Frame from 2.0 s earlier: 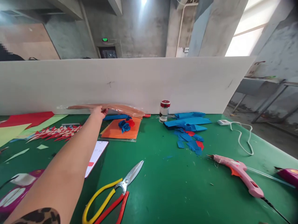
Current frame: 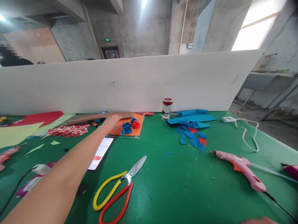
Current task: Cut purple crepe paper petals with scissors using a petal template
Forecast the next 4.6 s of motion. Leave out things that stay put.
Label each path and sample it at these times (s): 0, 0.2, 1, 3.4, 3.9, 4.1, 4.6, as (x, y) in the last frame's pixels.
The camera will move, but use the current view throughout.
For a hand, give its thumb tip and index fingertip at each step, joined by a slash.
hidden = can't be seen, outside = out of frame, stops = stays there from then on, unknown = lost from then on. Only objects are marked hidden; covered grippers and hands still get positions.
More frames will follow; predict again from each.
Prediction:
purple crepe paper strip: hidden hidden outside hidden (164, 220) stops
red petal template: (203, 142) (203, 142) (203, 142) (213, 141) outside outside outside

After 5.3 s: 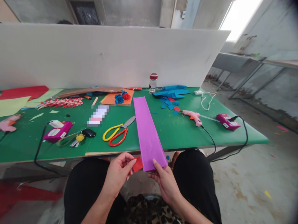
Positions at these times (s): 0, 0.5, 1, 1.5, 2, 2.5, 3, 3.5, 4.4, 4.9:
red petal template: (137, 165) (148, 163) (147, 164) (132, 159) hidden hidden hidden hidden hidden hidden
left hand: (139, 159)/(135, 163) (148, 158)/(146, 161) (146, 159)/(146, 162) (134, 156)/(133, 155) (142, 161)/(142, 165) (149, 156)/(150, 161) (156, 163)/(155, 163) (157, 160)/(153, 162) (152, 155)/(146, 162) (152, 158)/(146, 165)
right hand: (152, 160)/(149, 162) (157, 158)/(149, 161) (148, 162)/(145, 162) (161, 160)/(153, 166) (151, 168)/(149, 156) (163, 151)/(160, 160) (167, 151)/(163, 157) (161, 154)/(157, 154) (162, 155)/(160, 160) (161, 156)/(159, 162)

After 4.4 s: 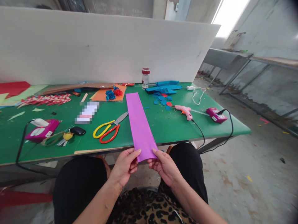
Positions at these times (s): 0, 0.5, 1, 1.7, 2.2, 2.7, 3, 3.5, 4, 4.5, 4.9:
red petal template: hidden hidden hidden hidden (126, 165) (133, 158) (140, 154) (144, 155) stops
left hand: (143, 151)/(138, 157) (143, 153)/(137, 160) (143, 155)/(139, 163) (140, 153)/(137, 161) (129, 162)/(130, 156) (133, 153)/(133, 155) (140, 149)/(138, 148) (142, 151)/(141, 150) (142, 151)/(141, 150) (135, 147)/(134, 153) (143, 149)/(141, 158)
right hand: (152, 149)/(152, 155) (152, 151)/(150, 156) (149, 156)/(148, 163) (152, 160)/(148, 163) (150, 162)/(148, 166) (151, 151)/(149, 158) (147, 153)/(146, 156) (150, 152)/(146, 152) (144, 155)/(142, 156) stops

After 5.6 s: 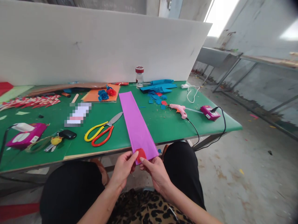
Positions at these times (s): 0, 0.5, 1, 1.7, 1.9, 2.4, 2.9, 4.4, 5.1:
red petal template: (141, 156) (140, 156) (140, 147) (152, 153) (151, 152) (150, 154) (145, 156) (144, 155) (141, 152)
left hand: (139, 152)/(138, 160) (135, 152)/(132, 155) (141, 148)/(141, 150) (153, 147)/(155, 151) (153, 148)/(155, 151) (137, 138)/(134, 142) (148, 163)/(146, 161) (143, 157)/(141, 161) (129, 158)/(134, 163)
right hand: (140, 157)/(139, 157) (143, 155)/(142, 155) (150, 154)/(149, 151) (153, 156)/(151, 152) (153, 152)/(150, 151) (151, 152)/(149, 156) (147, 156)/(146, 159) (143, 152)/(141, 157) (140, 151)/(142, 153)

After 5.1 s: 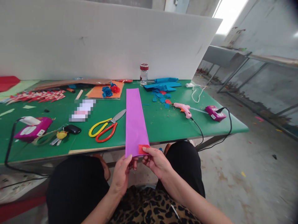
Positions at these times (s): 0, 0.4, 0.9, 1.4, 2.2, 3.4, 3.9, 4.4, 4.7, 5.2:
red petal template: (144, 149) (144, 149) (138, 157) (140, 155) (159, 130) hidden (159, 134) stops
left hand: (132, 154)/(137, 160) (132, 151)/(138, 158) (134, 157)/(138, 163) (124, 155)/(126, 159) (125, 141)/(127, 139) (131, 134)/(135, 131) (123, 151)/(127, 151) (135, 149)/(136, 156) (135, 150)/(136, 159) (144, 152)/(141, 157)
right hand: (143, 148)/(145, 151) (143, 148)/(144, 149) (136, 155)/(137, 160) (138, 153)/(139, 154) (158, 132)/(157, 134) (148, 135)/(145, 135) (156, 145)/(153, 147) (147, 144)/(145, 148) (148, 147)/(147, 150) (163, 133)/(165, 138)

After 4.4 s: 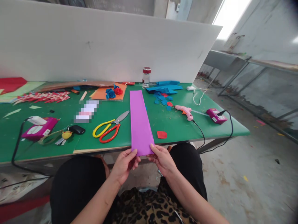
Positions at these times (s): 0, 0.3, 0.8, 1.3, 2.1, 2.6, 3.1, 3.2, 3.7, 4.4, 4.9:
red petal template: (162, 135) (162, 135) (163, 134) (163, 139) (153, 149) (147, 149) (147, 149) (147, 149) (147, 150) (148, 150) (143, 146)
left hand: (139, 149)/(139, 156) (138, 151)/(139, 159) (147, 153)/(144, 158) (146, 153)/(144, 157) (154, 157)/(152, 160) (150, 152)/(150, 159) (148, 152)/(149, 162) (148, 152)/(149, 162) (145, 173)/(143, 176) (142, 146)/(142, 151) (137, 149)/(137, 154)
right hand: (150, 144)/(148, 148) (151, 147)/(150, 151) (166, 135)/(168, 139) (169, 136)/(169, 137) (155, 146)/(156, 150) (153, 146)/(155, 151) (148, 148)/(148, 154) (148, 148)/(149, 155) (148, 149)/(149, 153) (149, 148)/(149, 152) (149, 147)/(145, 151)

